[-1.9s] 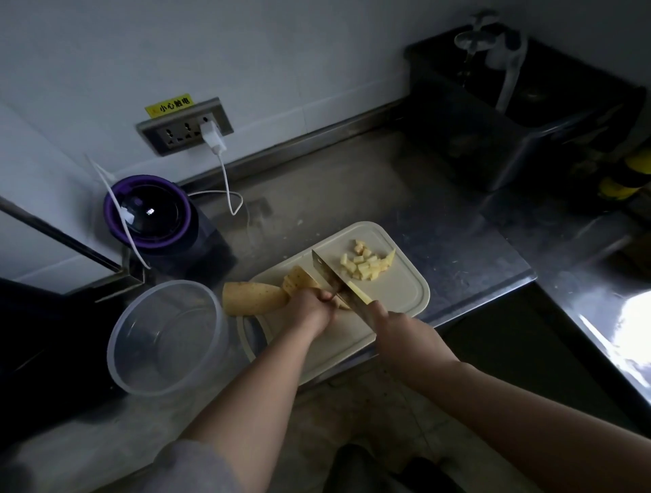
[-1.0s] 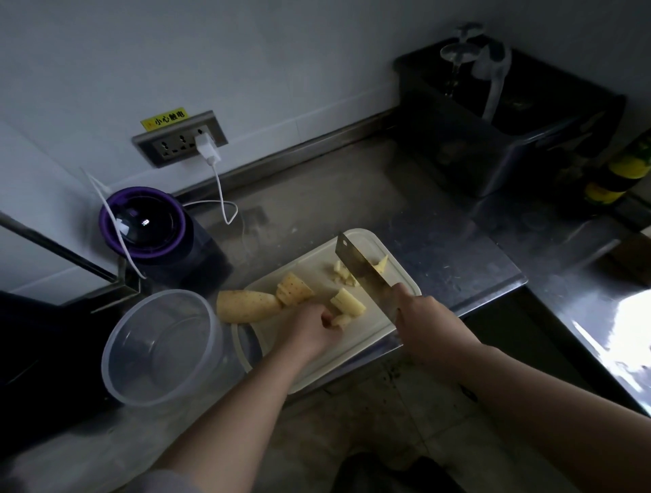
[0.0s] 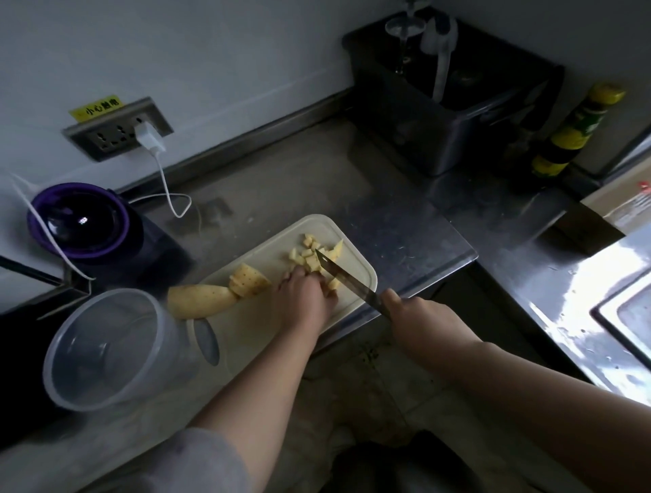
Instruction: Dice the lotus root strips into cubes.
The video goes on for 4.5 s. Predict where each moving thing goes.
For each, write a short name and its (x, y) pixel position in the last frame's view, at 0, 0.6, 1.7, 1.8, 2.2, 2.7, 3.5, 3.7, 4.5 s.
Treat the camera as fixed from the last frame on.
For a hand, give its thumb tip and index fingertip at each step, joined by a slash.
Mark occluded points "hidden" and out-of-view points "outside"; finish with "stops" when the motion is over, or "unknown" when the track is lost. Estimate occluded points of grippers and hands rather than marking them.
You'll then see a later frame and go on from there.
steel kitchen knife: (354, 286) (353, 293) (351, 282) (350, 284) (332, 293) (322, 297) (316, 292) stops
bunch of lotus root strips: (329, 283) (326, 283) (308, 292) (308, 292) (307, 300) stops
left hand: (331, 285)/(323, 277) (324, 284)/(318, 272) (291, 290)/(309, 266) (295, 290)/(308, 270) (311, 309)/(297, 285) (304, 310)/(297, 296) (296, 316)/(292, 286) (290, 308)/(294, 287) (306, 304)/(291, 286)
right hand: (402, 316)/(380, 293) (392, 325)/(374, 300) (385, 287)/(377, 284) (385, 292)/(377, 289) (368, 315)/(356, 299) (352, 330)/(339, 309) (344, 327)/(336, 303) (343, 330)/(334, 302) (352, 320)/(337, 299)

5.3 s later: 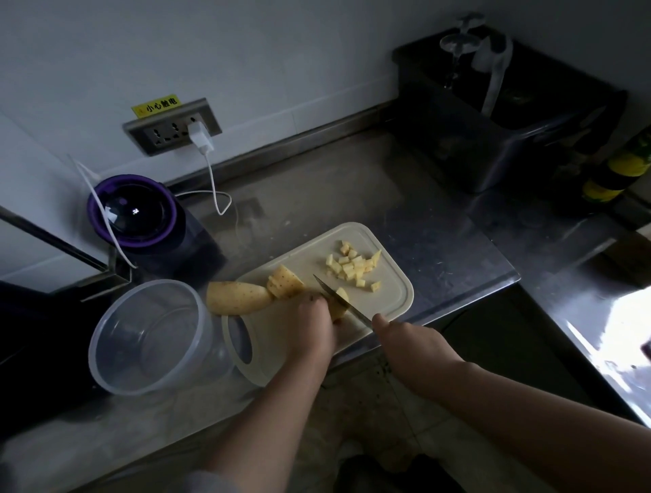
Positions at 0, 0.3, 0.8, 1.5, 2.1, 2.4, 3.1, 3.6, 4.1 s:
steel kitchen knife: (347, 305) (355, 295) (343, 305) (342, 308) (363, 278) (352, 297) (330, 282) (334, 283) (329, 291)
bunch of lotus root strips: (338, 304) (336, 309) (332, 308) (333, 308) (337, 287) hidden hidden hidden hidden
left hand: (336, 310)/(324, 294) (336, 311)/(325, 292) (333, 310)/(326, 303) (329, 312)/(319, 293) (326, 286)/(326, 262) (273, 266)/(270, 256) (296, 275)/(293, 253) (295, 274)/(294, 268) (292, 274)/(299, 267)
right hand: (381, 341)/(367, 313) (380, 332)/(372, 310) (380, 344)/(365, 311) (370, 347)/(358, 316) (398, 310)/(385, 291) (382, 320)/(375, 308) (365, 297)/(355, 289) (362, 301)/(353, 287) (355, 311)/(347, 298)

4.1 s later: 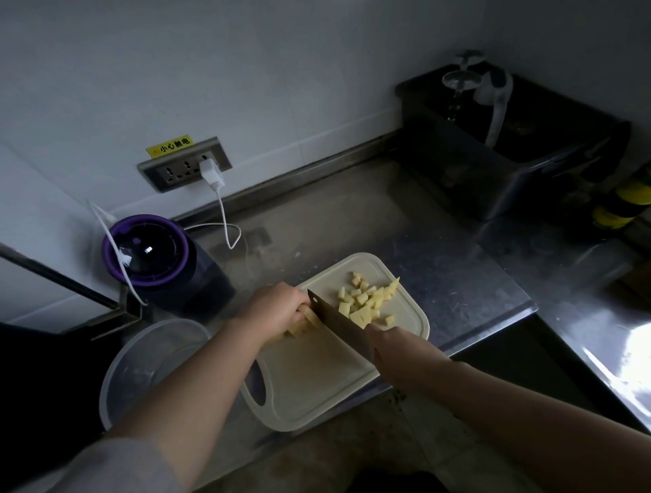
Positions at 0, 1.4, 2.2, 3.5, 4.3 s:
steel kitchen knife: (343, 326) (366, 340) (364, 330) (354, 342) (349, 346)
stack of lotus root slices: (310, 316) (345, 341) (345, 342) (344, 344) (341, 345)
left hand: (305, 310)/(312, 301) (346, 349)/(337, 343) (350, 348)/(336, 328) (336, 343)/(332, 332) (333, 344)/(329, 333)
right hand: (371, 347)/(362, 333) (398, 379)/(385, 350) (401, 368)/(385, 336) (386, 386)/(374, 350) (380, 391)/(367, 353)

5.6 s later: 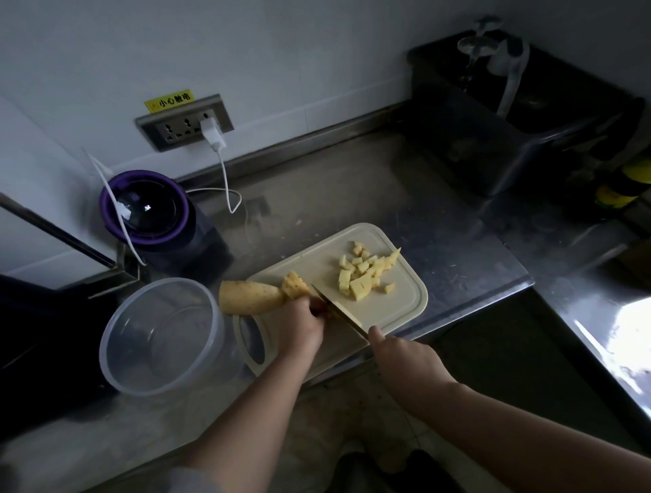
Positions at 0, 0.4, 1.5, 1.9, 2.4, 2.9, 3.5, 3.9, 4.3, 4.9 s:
steel kitchen knife: (343, 316) (352, 303) (360, 353) (393, 281) (356, 309) (352, 316) (360, 301) (370, 284) (353, 319) (351, 314)
stack of lotus root slices: (330, 313) (318, 314) (312, 334) (318, 338) (318, 338) (318, 338) (318, 338) (318, 338) (310, 337) (332, 320)
thin lotus root strip: hidden (333, 313) (333, 313) (336, 314) (338, 314) (335, 317) (341, 307) (341, 294) hidden hidden
left hand: (322, 307)/(323, 298) (321, 302)/(319, 298) (317, 338)/(320, 307) (330, 308)/(334, 297) (335, 310)/(330, 305) (332, 312)/(327, 305) (333, 304)/(329, 295) (326, 298)/(328, 283) (313, 348)/(309, 310) (332, 329)/(320, 300)
right hand: (373, 357)/(363, 321) (387, 340)/(370, 309) (415, 355)/(385, 331) (430, 315)/(417, 296) (395, 343)/(382, 324) (390, 353)/(374, 327) (398, 338)/(385, 317) (407, 316)/(395, 299) (384, 343)/(376, 333) (382, 349)/(369, 331)

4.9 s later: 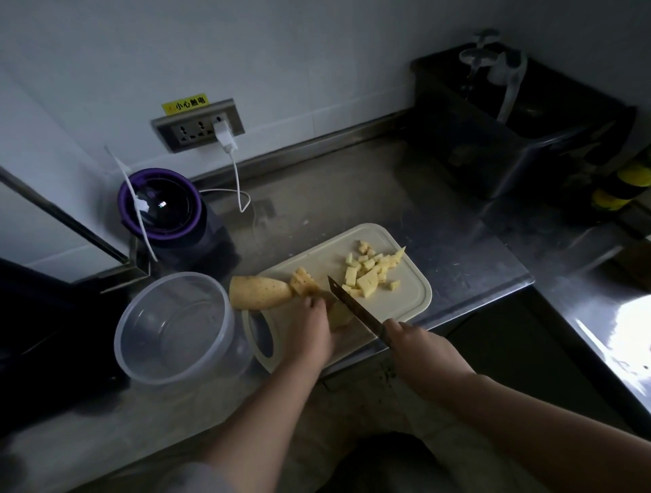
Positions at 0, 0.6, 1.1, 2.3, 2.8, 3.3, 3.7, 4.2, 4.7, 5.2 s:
steel kitchen knife: (358, 308) (357, 308) (357, 306) (347, 317) (342, 319) (379, 278) (383, 275) (372, 282) (364, 292) (380, 310)
stack of lotus root slices: (339, 315) (338, 315) (339, 313) (339, 314) (337, 314) (354, 303) (352, 300) stops
left hand: (339, 324)/(327, 296) (342, 322)/(330, 299) (344, 319)/(332, 299) (337, 325)/(326, 310) (332, 323)/(320, 303) (348, 311)/(340, 293) (331, 287)/(324, 266) (310, 279)/(307, 262) (304, 276)/(306, 271) (307, 267)/(310, 267)
right hand: (389, 342)/(376, 325) (390, 343)/(377, 321) (390, 340)/(379, 320) (385, 359)/(368, 332) (371, 362)/(360, 328) (415, 316)/(403, 297) (418, 304)/(411, 295) (408, 311)/(398, 301) (397, 316)/(387, 303) (420, 306)/(404, 299)

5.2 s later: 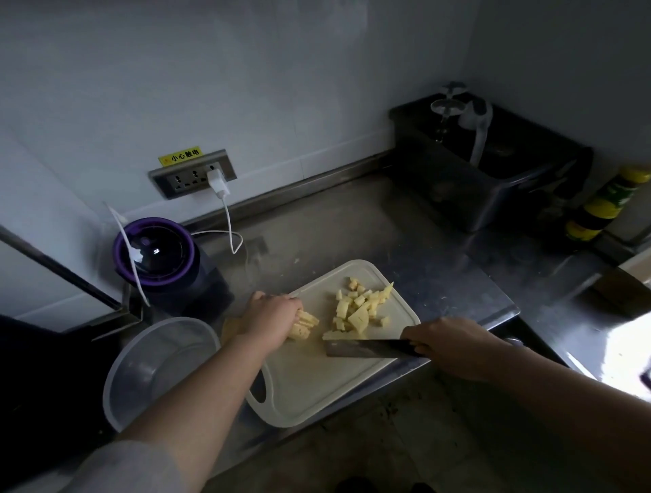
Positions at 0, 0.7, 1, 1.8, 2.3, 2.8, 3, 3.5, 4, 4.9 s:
steel kitchen knife: (370, 349) (363, 342) (358, 337) (357, 340) (360, 338) (369, 346) (370, 361) (377, 359) (373, 355) (390, 305)
stack of lotus root slices: (343, 335) (329, 333) stops
pale lotus root slice: (306, 319) (308, 324) (298, 338) (302, 338) (302, 313) (324, 382) (325, 376) (326, 379) (327, 375) (338, 367)
lotus root wedge slice: (298, 331) (289, 352) stops
left hand: (297, 307)/(300, 306) (303, 312)/(309, 304) (279, 365)/(290, 350) (282, 361)/(279, 349) (285, 327)/(289, 313) (317, 382)/(321, 377) (320, 372)/(313, 375) (326, 390)/(336, 355) (334, 386)/(329, 344) (334, 363)/(315, 332)
right hand: (408, 343)/(394, 336) (401, 330)/(382, 323) (397, 326)/(381, 321) (395, 332)/(379, 325) (397, 332)/(382, 328) (409, 353)/(400, 350) (408, 369)/(395, 360) (415, 367)/(407, 364) (412, 364)/(404, 363) (419, 338)/(414, 338)

